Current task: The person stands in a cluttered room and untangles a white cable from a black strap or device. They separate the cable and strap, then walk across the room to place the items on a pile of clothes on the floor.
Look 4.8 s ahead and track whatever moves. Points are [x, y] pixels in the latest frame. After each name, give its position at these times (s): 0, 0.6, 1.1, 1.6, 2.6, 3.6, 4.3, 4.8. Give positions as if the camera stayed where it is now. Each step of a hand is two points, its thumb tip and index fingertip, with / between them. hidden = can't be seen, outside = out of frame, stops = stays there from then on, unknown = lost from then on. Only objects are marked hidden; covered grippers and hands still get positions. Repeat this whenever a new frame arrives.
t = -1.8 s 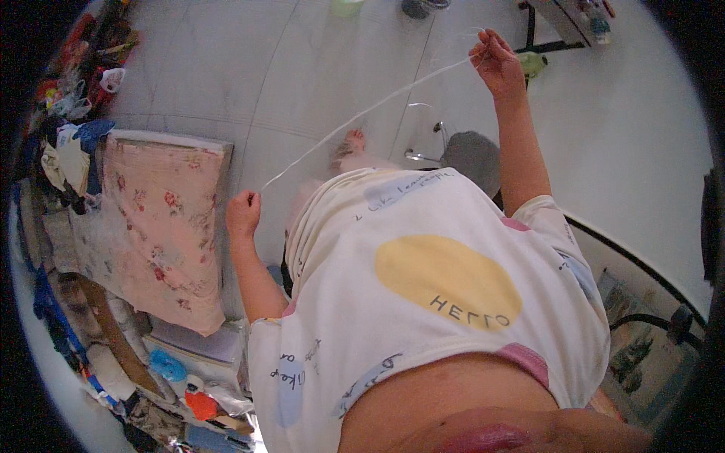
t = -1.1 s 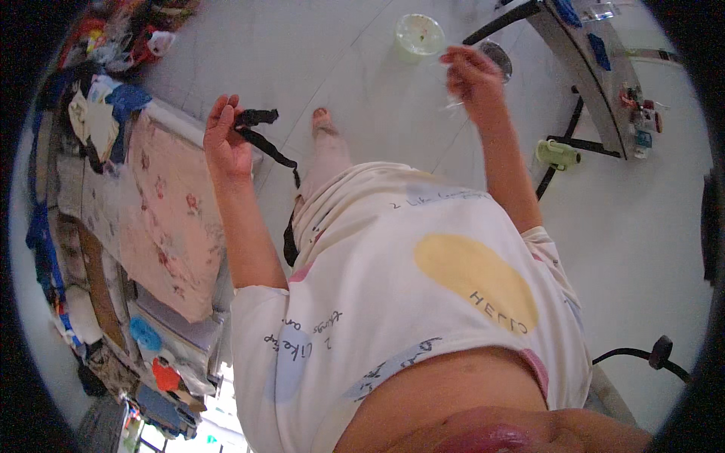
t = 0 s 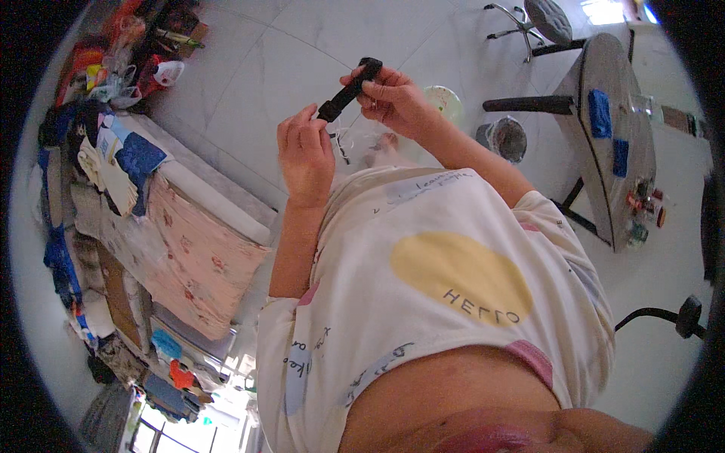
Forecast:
thin white cable: [353, 134] [391, 102] [422, 77] [419, 49] [485, 49] [545, 80] outside hidden
black strap with hooks: [346, 95] [369, 63] [380, 70] [394, 81] [366, 53] [400, 56] [426, 41] outside
left hand: [321, 127]/[321, 121] [334, 94]/[338, 86] [347, 99]/[338, 93] [358, 106]/[342, 98] [271, 104]/[262, 100] [218, 64]/[206, 61] [395, 7]/outside outside
right hand: [368, 83]/[357, 75] [412, 33]/[404, 34] [426, 32]/[411, 29] [441, 39]/[432, 40] [516, 25]/[513, 28] [576, 104]/[572, 91] [468, 16]/[458, 16] outside

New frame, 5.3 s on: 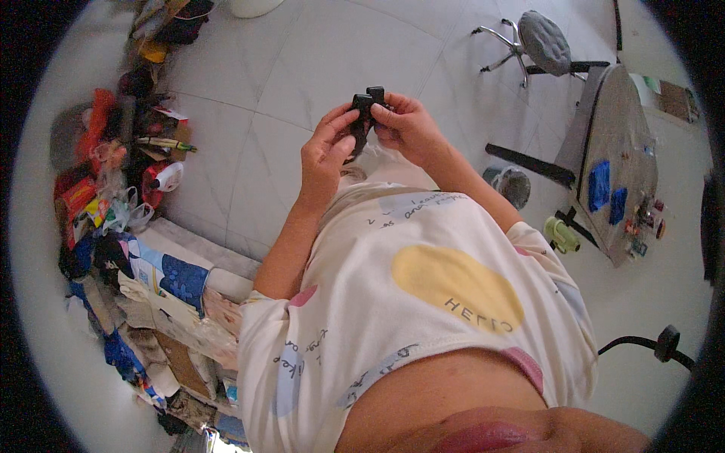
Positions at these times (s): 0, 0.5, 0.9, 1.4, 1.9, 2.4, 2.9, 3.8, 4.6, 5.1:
black strap with hooks: [361, 119] [425, 15] outside outside outside hidden hidden hidden hidden hidden
left hand: [354, 133]/[355, 118] [420, 18]/[414, 10] outside outside outside unknown
right hand: [375, 106]/[369, 105] [432, 13]/[436, 14] outside outside outside outside unknown

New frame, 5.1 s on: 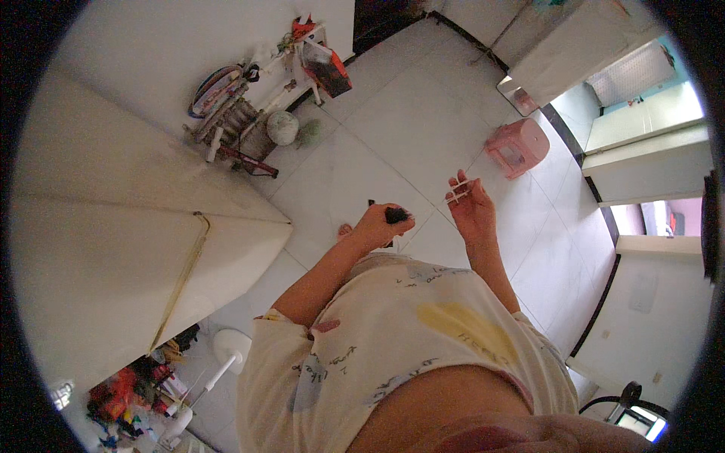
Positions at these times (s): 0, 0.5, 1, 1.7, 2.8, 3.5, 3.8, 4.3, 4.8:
thin white cable: [459, 190] [388, 155] [408, 90] [346, 68] [324, 63] hidden hidden hidden hidden
black strap with hooks: [392, 216] [360, 175] [383, 112] [343, 79] [334, 47] [333, 68] [332, 70] [330, 65] [369, 98]
left hand: [412, 222]/[406, 224] [387, 171]/[380, 168] [390, 100]/[389, 106] [348, 76]/[344, 78] [320, 50]/[317, 53] [329, 71]/[325, 76] [328, 70]/[324, 73] [316, 71]/[319, 72] [353, 112]/[362, 107]
right hand: [480, 176]/[472, 180] [386, 152]/[378, 150] [404, 83]/[398, 88] [348, 62]/[339, 65] [314, 58]/[311, 58] [291, 69]/[284, 64] [298, 65]/[289, 63] [312, 62]/[298, 63] [363, 97]/[359, 100]

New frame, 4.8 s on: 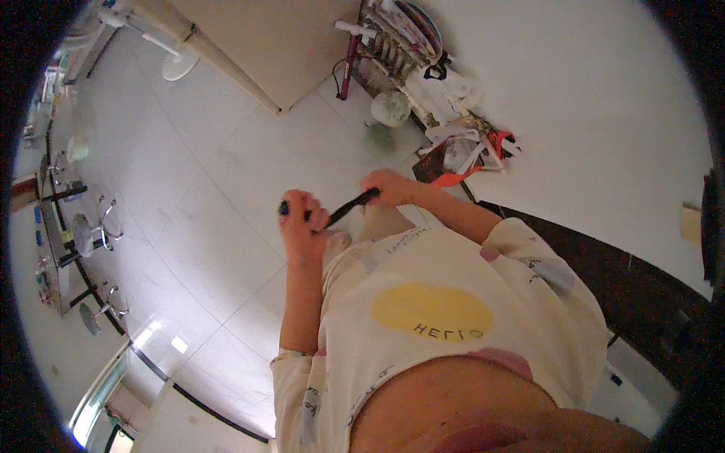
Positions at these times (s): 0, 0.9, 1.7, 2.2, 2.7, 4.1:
black strap with hooks: [343, 210] [269, 239] [357, 174] [479, 147] [468, 143] hidden
left hand: [295, 190]/[302, 201] [228, 264]/[230, 251] [335, 186]/[329, 174] [346, 181]/[345, 178] [347, 190]/[348, 189] [294, 215]/[301, 215]
right hand: [367, 203]/[365, 197] [320, 216]/[302, 190] [377, 179]/[371, 175] [481, 133]/[484, 127] [481, 124]/[484, 116] [440, 128]/[438, 119]

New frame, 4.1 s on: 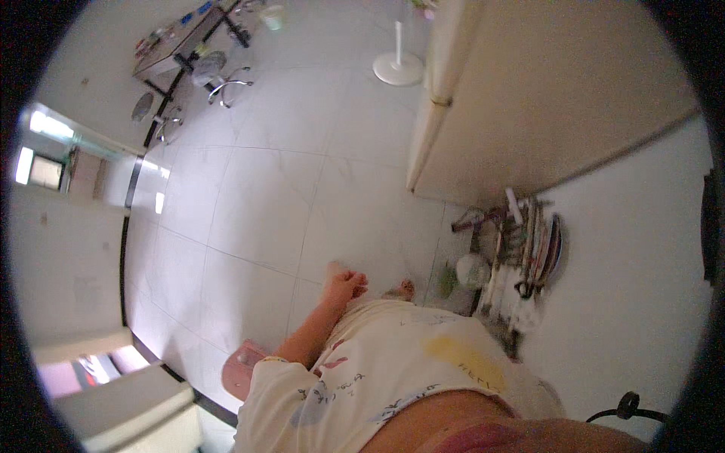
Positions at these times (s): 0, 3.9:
left hand: [361, 276]/[364, 280] outside
right hand: [490, 320]/[495, 314] outside

